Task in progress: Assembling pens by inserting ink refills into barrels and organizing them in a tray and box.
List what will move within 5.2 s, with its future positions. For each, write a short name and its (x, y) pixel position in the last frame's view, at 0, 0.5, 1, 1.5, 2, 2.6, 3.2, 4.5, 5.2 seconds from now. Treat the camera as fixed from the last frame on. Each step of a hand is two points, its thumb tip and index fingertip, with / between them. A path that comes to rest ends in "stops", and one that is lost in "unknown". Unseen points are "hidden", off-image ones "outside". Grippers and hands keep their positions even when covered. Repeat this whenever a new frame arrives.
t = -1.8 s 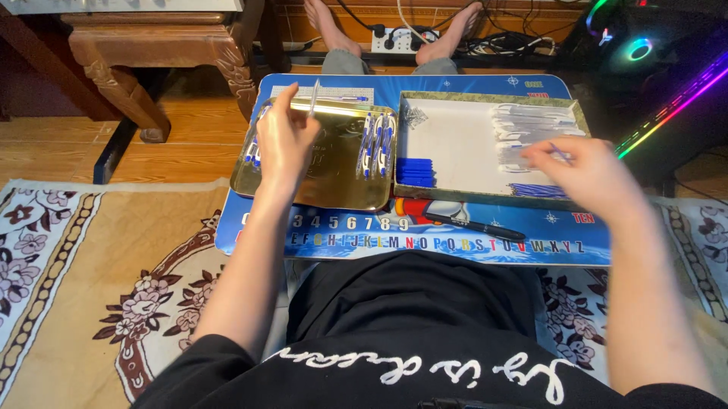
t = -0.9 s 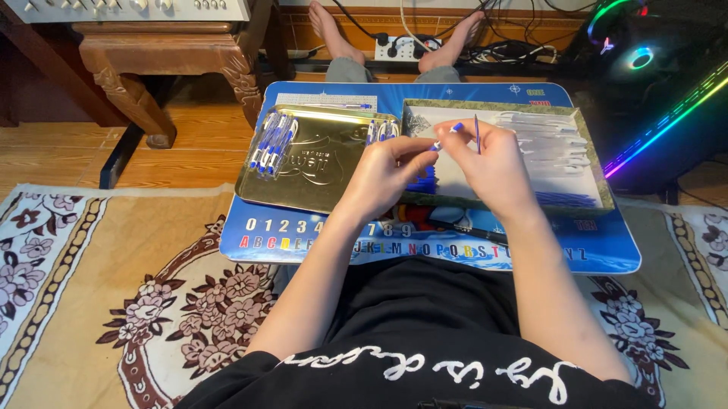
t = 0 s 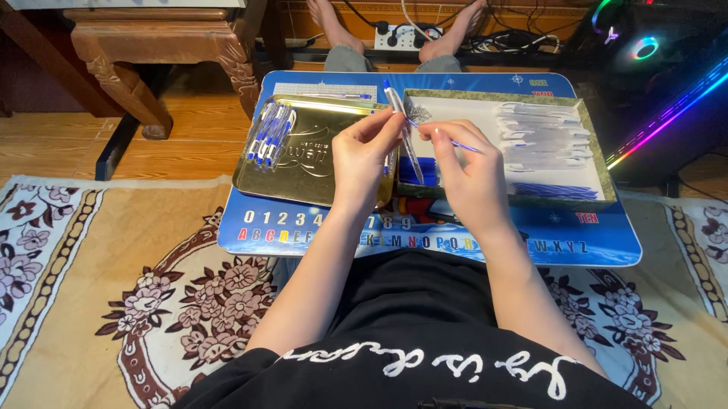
clear pen with white clip: (405, 133) (423, 139) (423, 149) (433, 168) (412, 165) (414, 166) (420, 159) (539, 84) (543, 128)
thin blue ink refill: (450, 140) (475, 118) (486, 113) (515, 98) (455, 136) (440, 155) (439, 133) hidden (565, 123)
blue pen plunger: (387, 84) (413, 92) (446, 111) (471, 122) hidden hidden hidden hidden hidden
left hand: (403, 114)/(398, 108) (429, 127)/(423, 111) (444, 146)/(432, 132) (450, 165)/(446, 153) (429, 140)/(428, 140) (429, 139)/(430, 140) (412, 132)/(417, 126) (416, 137)/(424, 134) (418, 137)/(422, 137)
right hand: (441, 126)/(423, 129) (474, 112)/(450, 114) (464, 126)/(455, 113) (486, 101)/(479, 103) (438, 149)/(438, 137) (422, 170)/(422, 161) (425, 154)/(427, 147) (555, 85)/(555, 82) (557, 134)/(552, 126)

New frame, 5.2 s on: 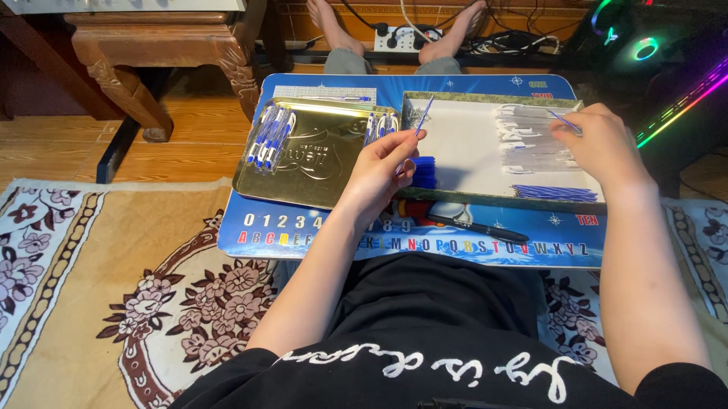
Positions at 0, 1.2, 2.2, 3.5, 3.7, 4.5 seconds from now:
thin blue ink refill: (566, 123) (463, 75) (417, 91) (580, 170) (571, 178) (563, 182)
left hand: (419, 137)/(423, 138) (423, 145)/(425, 144) (421, 148)/(426, 150) (284, 152)/(286, 141) (298, 161)/(294, 148) (296, 164)/(292, 153)
right hand: (558, 134)/(553, 126) (435, 93)/(430, 91) (409, 104)/(406, 108) (554, 185)/(554, 190) (550, 192)/(549, 196) (548, 195)/(550, 199)

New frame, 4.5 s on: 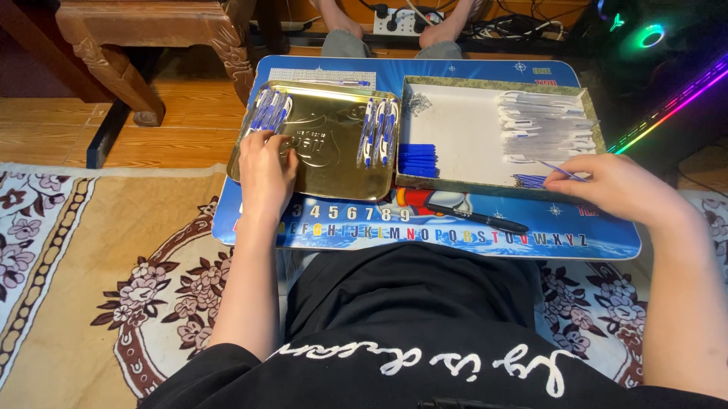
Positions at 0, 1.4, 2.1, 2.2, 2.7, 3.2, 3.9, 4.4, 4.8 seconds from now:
clear pen with white clip: hidden hidden (263, 126) (262, 127) (289, 85) (449, 112) (411, 128) (405, 140) (409, 139)
thin blue ink refill: (563, 170) (563, 164) (571, 148) (571, 146) (559, 128) (535, 98) (475, 124) (445, 145) (460, 143)
blue pen plunger: hidden hidden hidden hidden hidden (510, 102) (422, 98) (377, 90) (390, 93)
left hand: (291, 151)/(286, 139) (276, 154)/(274, 137) (271, 148)/(258, 147) (268, 147)/(256, 149) (267, 84)/(269, 84) (388, 115)/(393, 116) (415, 131)/(412, 129) (396, 116)/(393, 115) (407, 120)/(397, 111)
right hand: (547, 184)/(549, 188) (545, 171)/(558, 175) (554, 154)/(563, 157) (555, 153)/(564, 153) (534, 130)/(531, 136) (489, 100)/(478, 95) (467, 112)/(440, 134) (434, 133)/(416, 130) (432, 129)/(414, 125)

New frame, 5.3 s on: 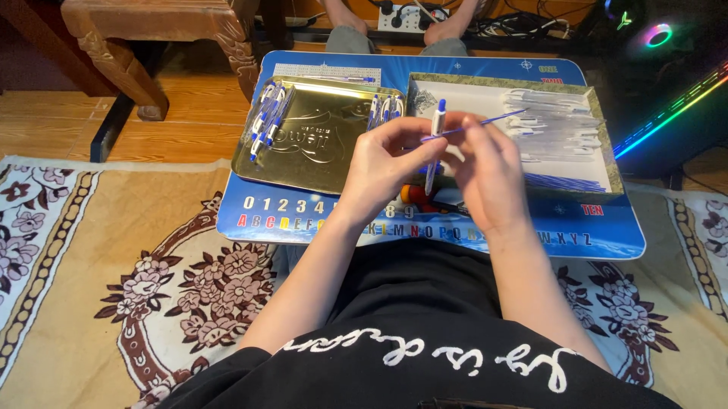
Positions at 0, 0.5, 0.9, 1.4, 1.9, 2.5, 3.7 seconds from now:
clear pen with white clip: (435, 149) (424, 150) (435, 155) (425, 151) (421, 154) (419, 156) (456, 99)
thin blue ink refill: (472, 126) (496, 120) (529, 95) (495, 123) (454, 147) (442, 147) (525, 95)
blue pen plunger: (441, 106) (462, 116) (472, 113) (458, 117) hidden hidden hidden
left hand: (448, 145)/(439, 127) (445, 149)/(437, 133) (452, 150)/(448, 136) (432, 135)/(440, 146) (427, 138)/(438, 143) (427, 136)/(438, 140) (422, 133)/(420, 124)
right hand: (468, 117)/(448, 114) (461, 125)/(449, 123) (481, 103)/(469, 100) (468, 126)/(476, 115) (437, 168)/(441, 158) (423, 168)/(429, 161) (462, 94)/(452, 89)

